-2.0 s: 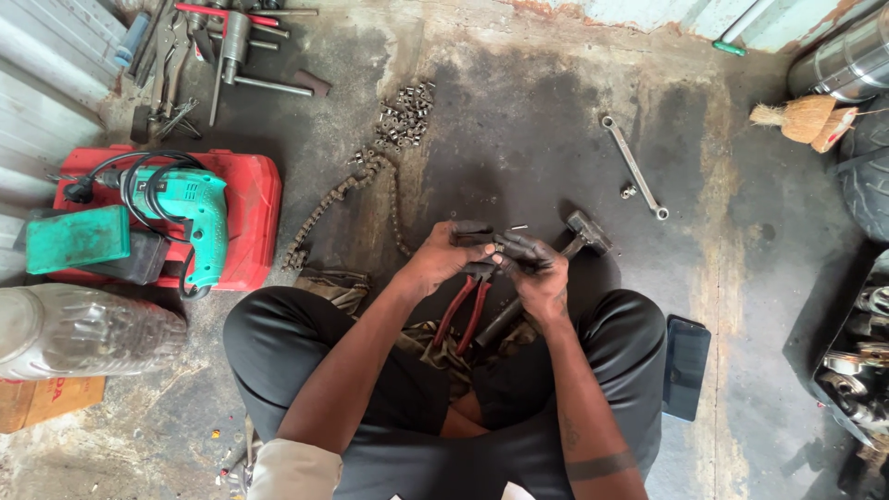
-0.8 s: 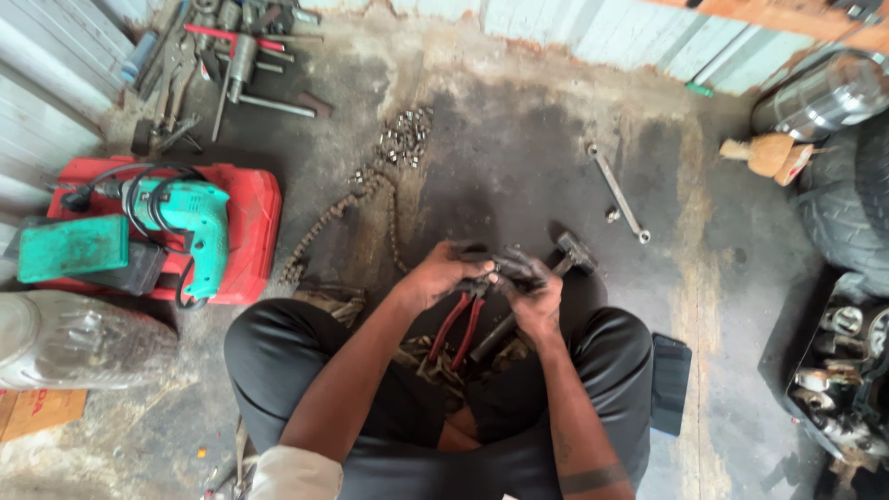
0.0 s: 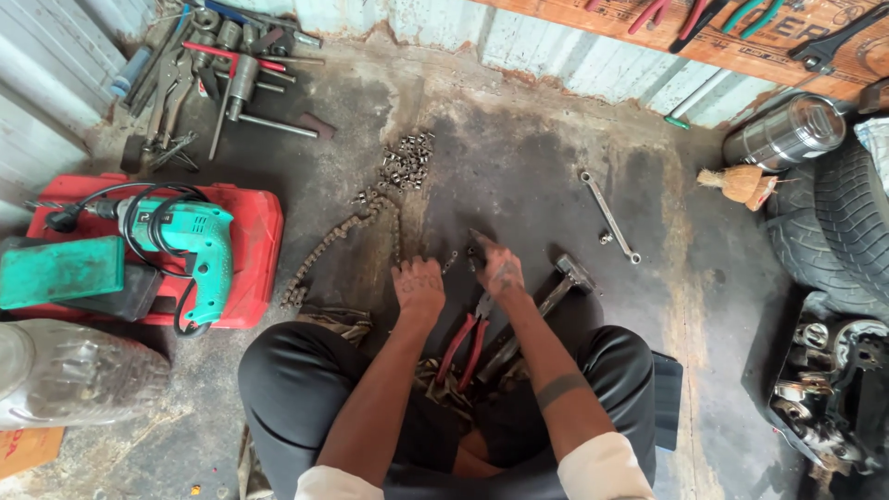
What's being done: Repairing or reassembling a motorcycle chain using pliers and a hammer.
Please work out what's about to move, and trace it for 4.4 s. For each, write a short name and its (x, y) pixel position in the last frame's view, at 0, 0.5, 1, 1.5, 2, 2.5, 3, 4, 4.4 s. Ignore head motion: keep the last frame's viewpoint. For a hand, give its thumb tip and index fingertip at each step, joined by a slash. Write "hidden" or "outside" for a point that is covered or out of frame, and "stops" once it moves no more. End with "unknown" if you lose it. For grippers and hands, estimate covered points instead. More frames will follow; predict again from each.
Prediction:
motorcycle chain: (388, 206) (390, 208) (395, 194) (397, 196) (394, 191) (366, 213) (360, 243) stops
left hand: (431, 277)/(429, 271) (434, 272)/(430, 261) (446, 263)/(450, 248) (441, 260)/(449, 244) (442, 259)/(449, 247) (389, 233)/(386, 225) (373, 271)/(370, 268) (455, 264)/(461, 242) (454, 265)/(459, 239)
right hand: (481, 266)/(475, 227) (475, 272)/(465, 244) (491, 251)/(489, 238) (487, 252)/(487, 243) (485, 253)/(484, 245) (482, 254)/(480, 246) (482, 255)/(479, 248) (518, 258)/(520, 247) (508, 277)/(508, 264)

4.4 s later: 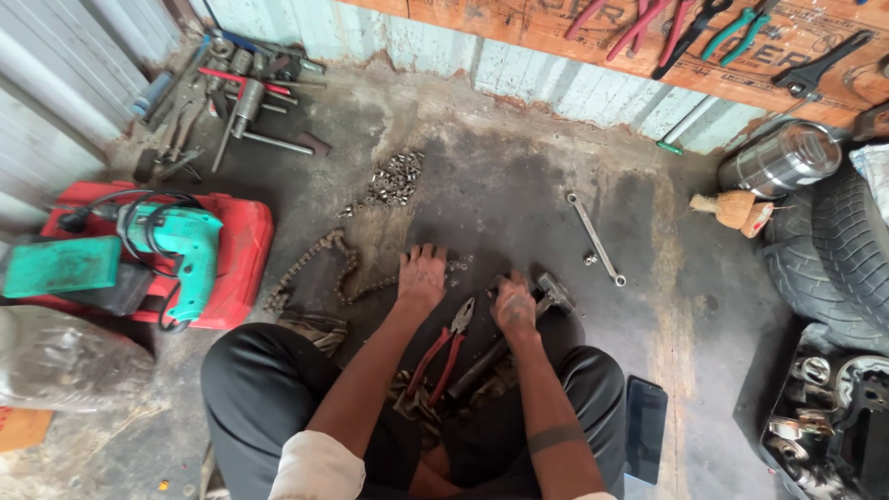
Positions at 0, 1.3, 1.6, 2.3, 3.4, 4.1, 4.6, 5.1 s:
red-handled combination pliers: (450, 339) (459, 332) (502, 320) (455, 314) (453, 313) (446, 317) (473, 309) (465, 297)
left hand: (436, 282)/(442, 256) (444, 279)/(433, 272) (444, 276)/(446, 269) (434, 270)/(432, 268) (433, 272)/(429, 264) (425, 270)/(423, 266) (428, 274)/(422, 254) (408, 278)/(411, 270)
right hand: (492, 297)/(493, 284) (446, 324)/(485, 315) (484, 334)/(491, 308) (445, 333)/(443, 329) (446, 340)/(450, 320) (436, 371)/(455, 317) (464, 359)/(486, 316) (459, 350)/(480, 288)

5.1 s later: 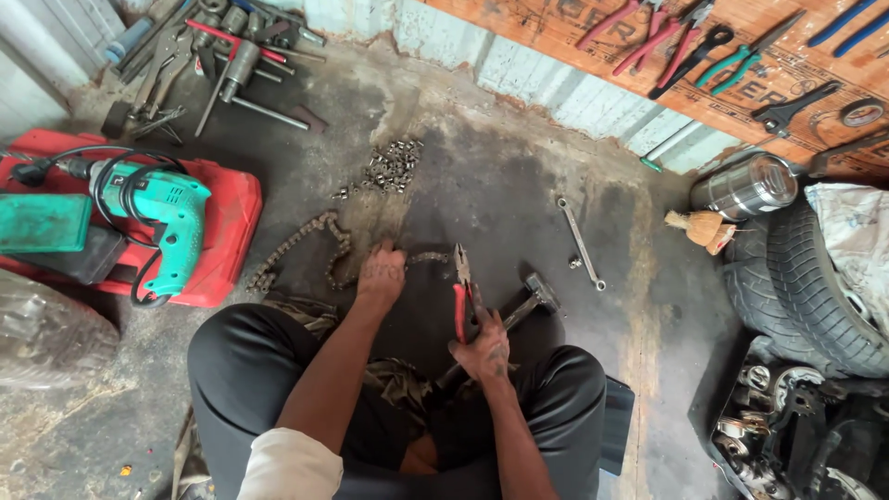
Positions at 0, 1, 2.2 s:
left hand: (398, 267)/(400, 259) (400, 263)/(403, 261) (431, 257)/(441, 250)

